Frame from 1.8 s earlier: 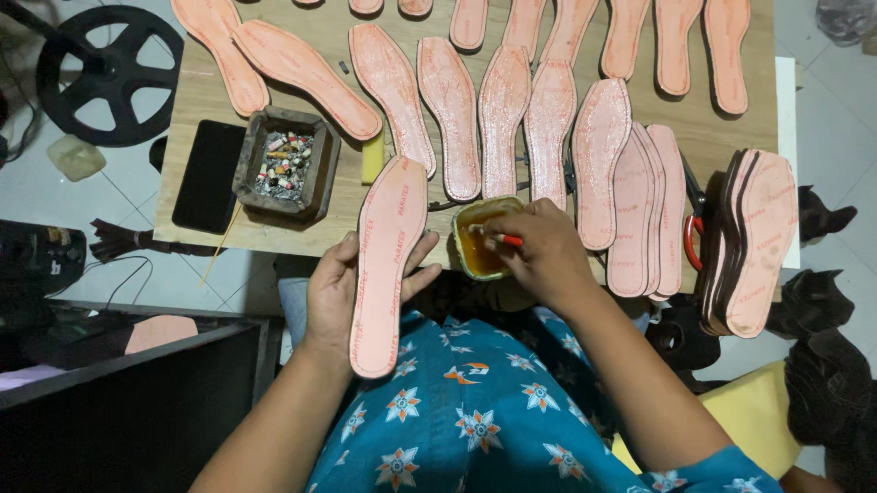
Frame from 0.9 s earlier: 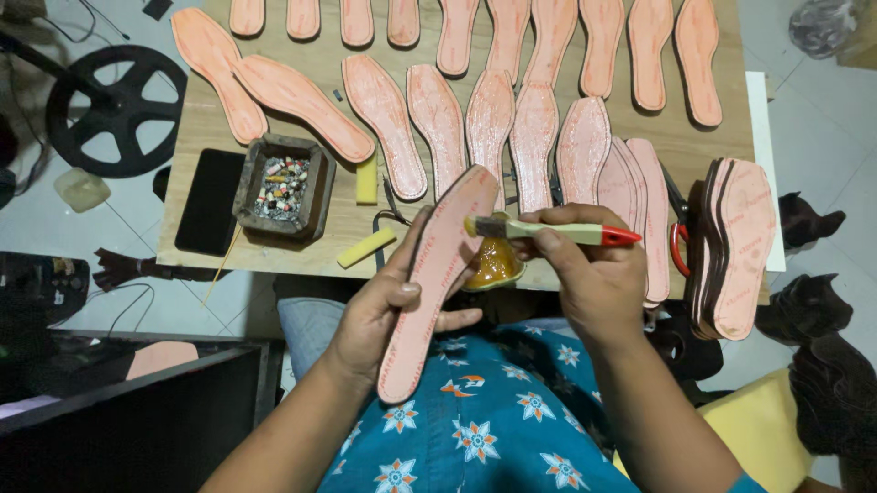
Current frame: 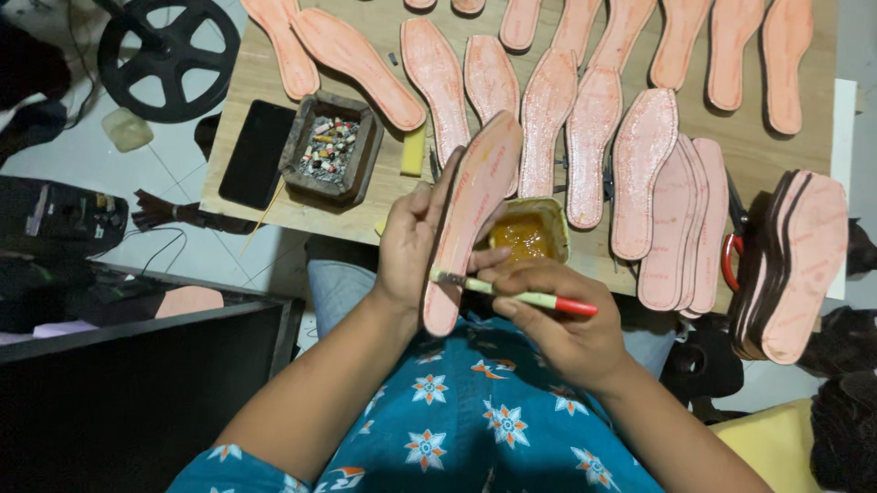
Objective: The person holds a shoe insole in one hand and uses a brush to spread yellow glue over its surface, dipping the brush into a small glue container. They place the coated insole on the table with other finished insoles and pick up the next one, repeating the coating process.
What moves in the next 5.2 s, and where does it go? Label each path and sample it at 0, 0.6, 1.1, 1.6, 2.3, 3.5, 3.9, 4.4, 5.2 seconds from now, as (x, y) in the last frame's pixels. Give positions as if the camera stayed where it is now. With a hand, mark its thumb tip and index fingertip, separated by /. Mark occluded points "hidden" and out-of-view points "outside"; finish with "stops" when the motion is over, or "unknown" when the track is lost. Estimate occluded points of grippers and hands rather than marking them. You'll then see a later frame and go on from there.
glue brush with red-tipped handle: (515, 293) (548, 304) (554, 236) (570, 235) (538, 319) (529, 263) (528, 251) (526, 266) (583, 176)
single pink insole: (469, 219) (447, 188) (435, 199) (448, 213) (472, 204) (479, 235) (477, 234) (474, 218) (470, 251)
left hand: (427, 192)/(465, 156) (421, 196)/(443, 137) (411, 210)/(425, 148) (422, 219)/(436, 157) (450, 211)/(462, 144) (450, 244)/(480, 183) (450, 244)/(477, 185) (447, 227)/(469, 168) (443, 257)/(476, 203)
right hand: (506, 309)/(504, 290) (527, 321)/(525, 301) (538, 241)/(544, 225) (549, 243)/(557, 226) (524, 322)/(527, 304) (524, 260)/(529, 248) (520, 256)/(518, 241) (508, 271)/(509, 256) (574, 177)/(583, 163)

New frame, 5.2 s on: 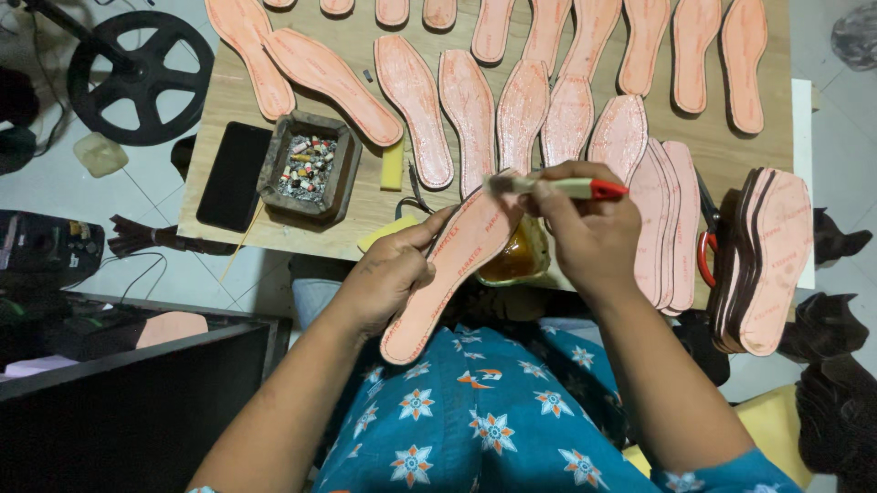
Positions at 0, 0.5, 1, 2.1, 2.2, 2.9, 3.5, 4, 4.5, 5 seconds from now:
glue brush with red-tipped handle: (556, 186) (590, 203) (524, 293) (581, 255) (578, 252) (563, 253) stops
single pink insole: (452, 264) (447, 253) (448, 231) (412, 226) (416, 226) (513, 199) (639, 181) (705, 165) (710, 176) (718, 176)
left hand: (425, 271)/(455, 216) (416, 263)/(445, 203) (418, 243)/(440, 178) (395, 238)/(410, 194) (399, 240)/(414, 198) (497, 219)/(498, 165) (508, 204)/(506, 175) (403, 235)/(402, 222) (392, 241)/(395, 229) (394, 244)/(396, 231)
right hand: (548, 188)/(556, 174) (570, 206)/(578, 192) (505, 284)/(504, 268) (607, 249)/(586, 245) (609, 247)/(583, 251) (560, 315)/(542, 274) (659, 291)/(649, 264) (734, 247)/(721, 232) (701, 281)/(712, 263) (637, 285)/(723, 268)

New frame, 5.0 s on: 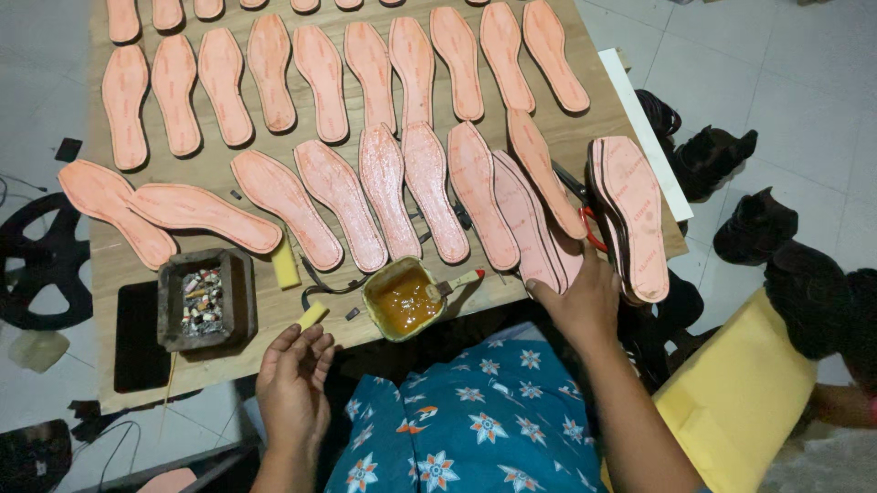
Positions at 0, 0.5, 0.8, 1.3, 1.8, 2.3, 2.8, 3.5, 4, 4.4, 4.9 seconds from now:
single pink insole: (543, 171) (543, 171) (543, 171) (561, 152) (502, 202) (502, 202) (502, 199) (536, 183) (525, 179) stops
small stack of pink insoles: (539, 233) (541, 235) (543, 233) (572, 213) (598, 178) (350, 320) (269, 366) (277, 363) (280, 373) (273, 375) (267, 380)
left hand: (296, 343)/(297, 329) (298, 343)/(301, 329) (299, 346)/(301, 332) (296, 346)/(299, 332) (285, 343)/(284, 329) (350, 350)/(365, 311) (277, 374)/(274, 339) (289, 371)/(285, 344) (268, 374)/(287, 344) (283, 393)/(300, 342) (283, 407)/(297, 334)
right hand: (529, 285)/(591, 241) (529, 285)/(578, 248) (536, 278)/(589, 242) (581, 263)/(628, 206) (600, 243)/(669, 189) (454, 395)/(460, 305) (489, 268)/(514, 234) (540, 236)/(544, 212) (556, 232)/(558, 211) (561, 247)/(565, 232) (496, 270)/(525, 236)

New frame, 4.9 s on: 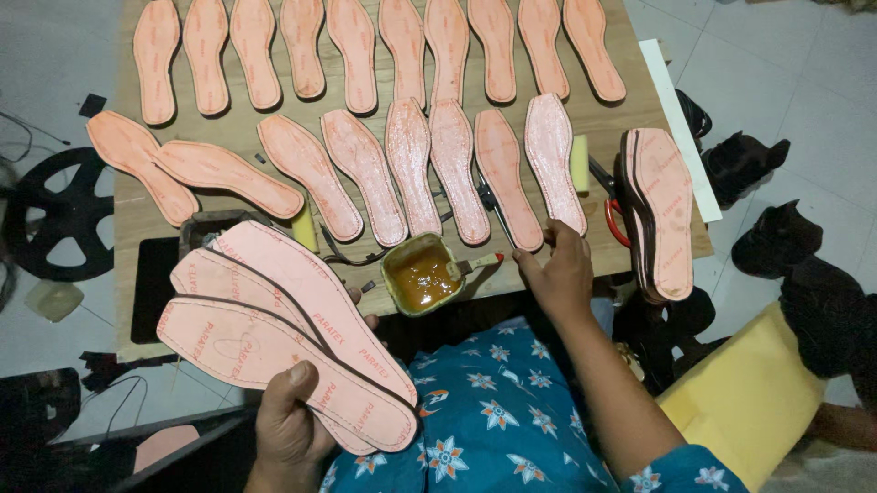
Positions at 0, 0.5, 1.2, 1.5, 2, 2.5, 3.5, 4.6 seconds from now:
glue brush with red-tipped handle: (476, 263) (476, 263) (476, 263) (476, 263) (484, 262) (502, 271) (431, 258) (447, 259)
small stack of pink insoles: (288, 338) (279, 327) (321, 306) (293, 346) (309, 338) (309, 334) (328, 303) (362, 315)
left hand: (304, 365)/(319, 296) (327, 356)/(338, 309) (337, 321)/(333, 282) (322, 384)/(341, 324) (329, 358)/(345, 327) (321, 348)/(336, 310) (329, 318)/(354, 299) (362, 363)/(361, 295)
right hand: (517, 254)/(550, 222) (502, 280)/(507, 257) (426, 377)/(420, 359) (494, 278)/(479, 301) (494, 247)/(489, 267) (513, 255)/(487, 261) (429, 266)/(428, 246) (415, 263)/(420, 242)

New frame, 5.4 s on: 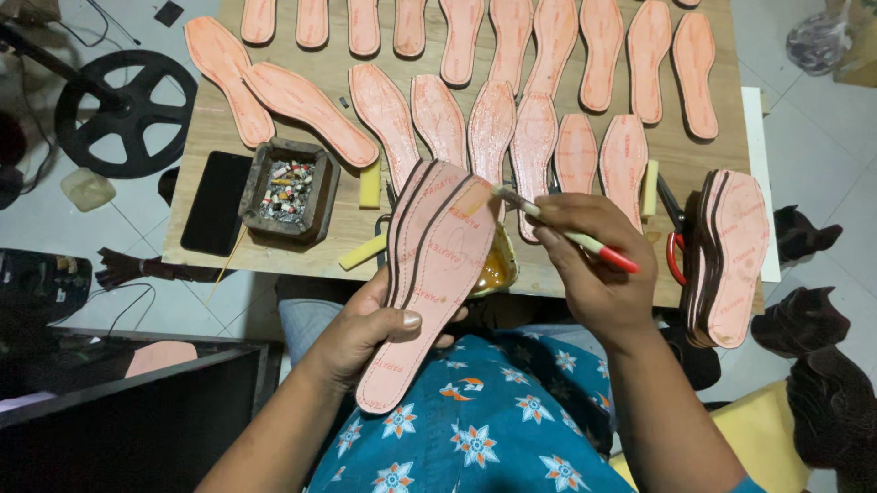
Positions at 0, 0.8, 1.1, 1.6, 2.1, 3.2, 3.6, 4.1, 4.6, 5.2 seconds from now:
glue brush with red-tipped handle: (567, 231) (536, 225) (509, 251) (507, 247) (529, 239) (526, 254) (476, 332) (500, 318) (496, 288) (492, 252)
small stack of pink insoles: (429, 281) (431, 272) (425, 275) (400, 278) (389, 264) (441, 248) (411, 217) (398, 216) (400, 220) (386, 247)
left hand: (413, 318)/(437, 261) (432, 310)/(436, 254) (422, 310)/(427, 251) (397, 300)/(416, 262) (390, 285)/(401, 258) (424, 267)/(446, 243) (403, 234)/(423, 216) (387, 229)/(418, 217) (394, 244)/(410, 214) (382, 265)/(393, 236)
right hand: (544, 238)/(544, 220) (512, 236)/(513, 215) (494, 260)/(491, 239) (495, 256)/(496, 240) (521, 249)/(519, 236) (508, 265)/(507, 248) (461, 348)/(457, 330) (475, 334)/(471, 320) (473, 295)/(472, 282) (475, 261)/(479, 251)

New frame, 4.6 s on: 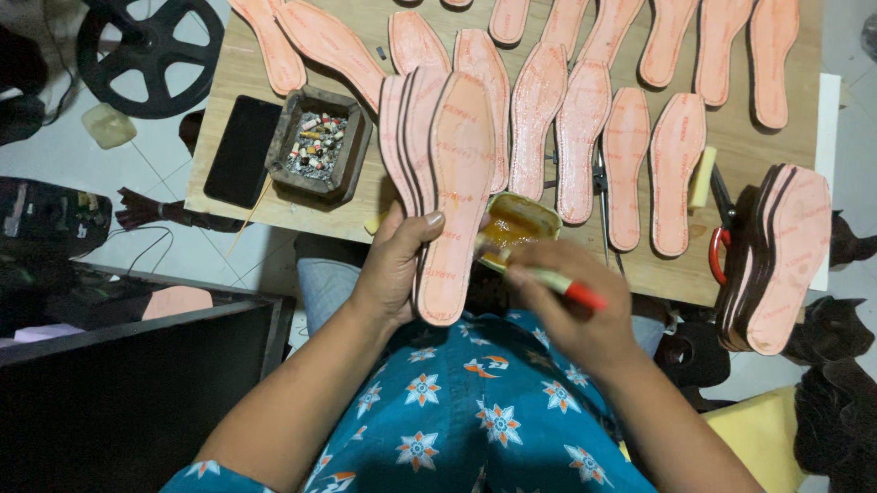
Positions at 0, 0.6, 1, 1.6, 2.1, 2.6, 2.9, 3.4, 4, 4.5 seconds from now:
glue brush with red-tipped handle: (544, 277) (533, 234) (583, 253) (564, 262) (563, 246) (592, 186) (499, 325) (546, 256) (588, 177) (637, 192)
small stack of pink insoles: (443, 192) (422, 219) (422, 214) (465, 217) (472, 222) (467, 235) (429, 195) (451, 193) (460, 236) (430, 232)
left hand: (435, 218)/(452, 185) (418, 238)/(430, 207) (419, 234)/(430, 198) (459, 248)/(468, 202) (464, 254)/(477, 210) (453, 271)/(470, 227) (425, 222)/(439, 183) (439, 227)/(447, 175) (442, 274)/(462, 213) (409, 270)/(438, 218)
right hand: (516, 281)/(517, 268) (512, 242)/(517, 231) (562, 253)/(562, 244) (538, 266)/(540, 247) (539, 250)/(541, 235) (556, 200)/(561, 186) (480, 335)/(483, 320) (517, 264)/(518, 249) (560, 181)/(563, 165) (624, 181)/(615, 178)

